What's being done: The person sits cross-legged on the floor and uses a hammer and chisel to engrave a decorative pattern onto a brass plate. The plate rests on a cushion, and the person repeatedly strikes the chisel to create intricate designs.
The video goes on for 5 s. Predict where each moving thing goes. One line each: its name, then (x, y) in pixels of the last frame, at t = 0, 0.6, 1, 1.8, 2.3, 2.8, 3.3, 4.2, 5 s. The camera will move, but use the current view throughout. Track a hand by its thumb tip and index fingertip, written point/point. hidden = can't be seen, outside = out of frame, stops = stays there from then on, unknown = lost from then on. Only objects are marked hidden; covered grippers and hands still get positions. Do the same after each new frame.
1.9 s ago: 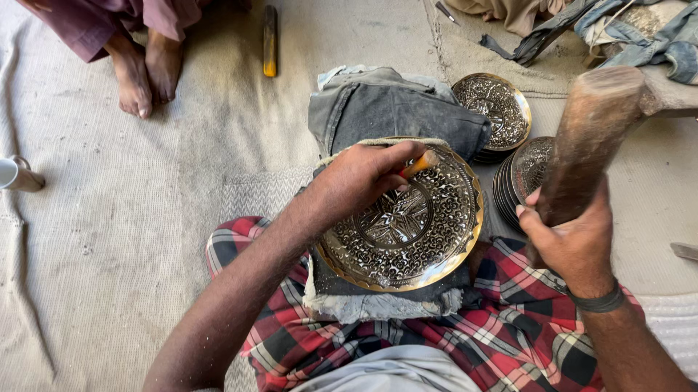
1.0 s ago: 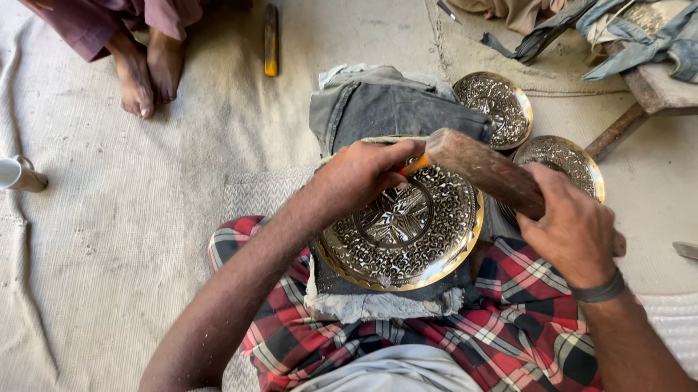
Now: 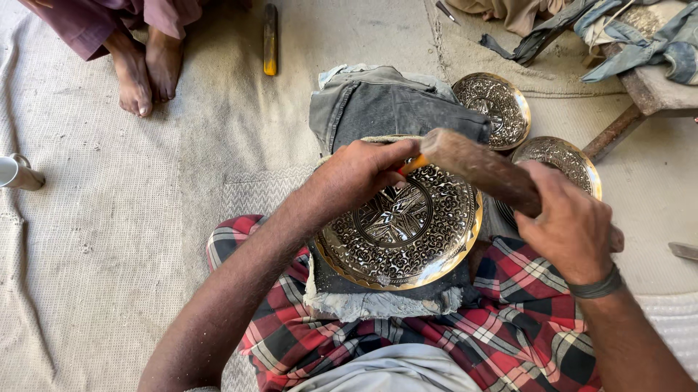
wooden mallet stick: (504, 181) (597, 155) (556, 172) (499, 191) (503, 172) (484, 124) (529, 127) (519, 156) (534, 100)
orange-handled chisel with red band: (412, 166) (415, 161) (412, 169) (412, 166) (352, 164) (363, 155) (396, 152) (376, 154) (395, 148)
left hand: (408, 181)/(416, 156) (407, 181)/(422, 150) (405, 181)/(421, 150) (402, 179)/(422, 148) (370, 175)/(339, 151) (376, 170)/(355, 141) (397, 175)/(399, 136) (389, 166)/(371, 130) (398, 172)/(395, 133)
right hand: (524, 208)/(530, 171) (522, 203)/(553, 174) (514, 210)/(541, 177) (516, 227)/(530, 185) (512, 185)/(504, 140) (523, 156)/(487, 84) (531, 186)/(554, 134) (536, 204)/(558, 144) (532, 162)/(554, 94)

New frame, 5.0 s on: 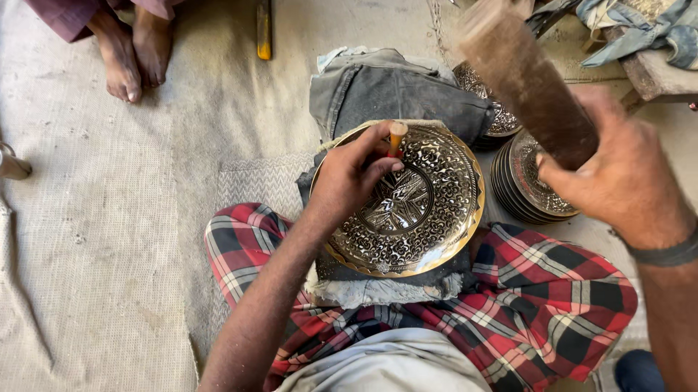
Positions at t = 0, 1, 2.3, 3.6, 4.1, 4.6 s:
wooden mallet stick: (537, 93) (557, 97) (558, 107) (507, 140) (486, 119) (488, 126)
orange-handled chisel with red band: (395, 142) (397, 147) (400, 151) (367, 148) stops
left hand: (397, 166)/(395, 125) (399, 169)/(399, 130) (402, 175)/(401, 135) (381, 162)/(364, 131) (381, 161)/(363, 148) (382, 165)/(368, 141)
right hand: (534, 155)/(558, 86) (539, 165)/(567, 113) (524, 173)/(549, 118) (516, 159)/(511, 112) (519, 152)/(481, 80) (527, 123)/(495, 88)

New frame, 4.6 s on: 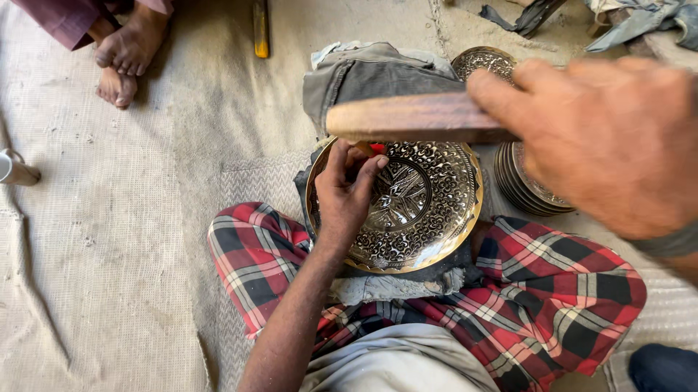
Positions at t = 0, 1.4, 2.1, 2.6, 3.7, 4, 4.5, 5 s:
wooden mallet stick: (485, 118) (475, 102) (516, 118) (499, 111) (475, 119) (457, 126) (480, 140) (450, 179)
orange-handled chisel with red band: (368, 147) (379, 148) (367, 138) (360, 144) (348, 153) (345, 166) hidden hidden
left hand: (381, 160)/(365, 137) (391, 166)/(379, 134) (375, 158)/(359, 122) (373, 159)/(359, 126) (369, 167)/(352, 154) (369, 169)/(351, 158) (363, 177)/(350, 161) (362, 190)/(359, 184)
right hand: (526, 114)/(491, 78) (527, 165)/(529, 95) (545, 174)/(553, 108) (528, 134)/(507, 81) (487, 135)/(470, 90) (488, 144)/(457, 95) (472, 140)/(445, 94) (457, 184)/(417, 138)

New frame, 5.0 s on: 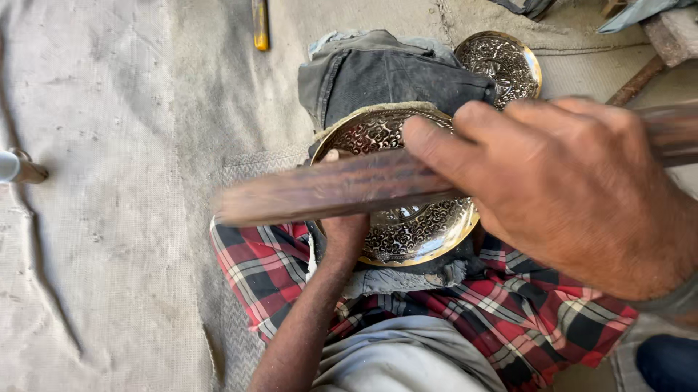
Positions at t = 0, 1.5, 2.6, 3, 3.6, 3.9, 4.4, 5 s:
wooden mallet stick: (447, 172) (488, 163) (495, 80) (510, 101) (497, 125) (520, 141) (538, 217) (518, 142)
orange-handled chisel with red band: hidden (302, 103) (306, 113) (321, 125) (356, 137) (341, 146) (394, 148) (397, 143)
thin beige rope: (388, 106) (388, 106) (337, 126) (404, 146) (419, 132) (420, 126) stops
left hand: (365, 180)/(361, 174) (324, 114)/(302, 94) (309, 134)/(306, 115) (317, 144)/(318, 113) (351, 135)/(353, 119) (344, 152)/(338, 118) (404, 173)/(393, 132) (404, 163)/(396, 124)
right hand: (455, 178)/(412, 130) (467, 211)/(494, 175) (473, 145)/(476, 105) (482, 164)/(486, 118) (473, 174)/(492, 136) (475, 187)/(495, 149) (503, 248)/(524, 231) (522, 186)/(557, 127)

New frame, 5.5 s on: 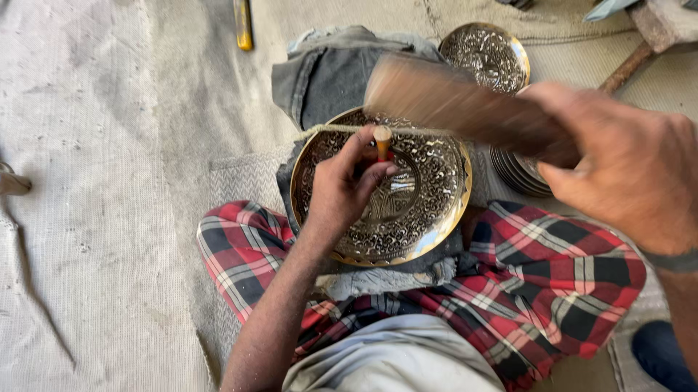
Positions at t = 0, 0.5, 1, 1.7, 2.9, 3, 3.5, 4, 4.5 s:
wooden mallet stick: (491, 118) (546, 87) (486, 122) (522, 97) (498, 132) (517, 117) (488, 121) (494, 112) (487, 118)
orange-handled chisel with red band: (383, 147) (384, 149) (384, 147) (385, 151) (398, 144) stops
left hand: (389, 171)/(379, 131) (388, 167)/(384, 124) (392, 172)/(383, 130) (390, 170)/(384, 128) (401, 168)/(399, 124) stops
right hand: (529, 164)/(521, 92) (519, 154)/(546, 91) (537, 174)/(538, 110) (523, 162)/(546, 94) (517, 179)/(540, 128) (511, 171)/(538, 115) (519, 174)/(533, 120) (512, 167)/(525, 118) (518, 169)/(532, 116)

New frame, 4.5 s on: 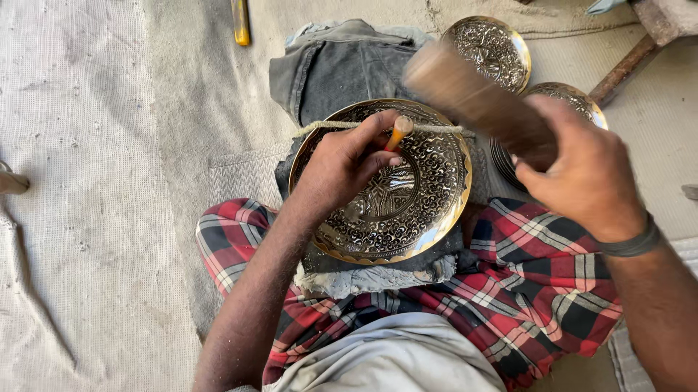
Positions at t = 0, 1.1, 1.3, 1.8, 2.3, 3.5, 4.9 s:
wooden mallet stick: (491, 109) (516, 110) (516, 114) (583, 197) (521, 102) (497, 124) (516, 105)
left hand: (397, 159)/(397, 112) (399, 156)/(402, 108) (398, 155)/(402, 107) (393, 167)/(389, 119) (395, 170)/(390, 124) (393, 168)/(393, 121) (394, 169)/(396, 122)
right hand: (521, 162)/(538, 107) (527, 169)/(551, 106) (526, 181)/(557, 115) (487, 206)/(535, 162) (517, 165)/(537, 102) (517, 173)/(533, 117) (525, 159)/(548, 112)

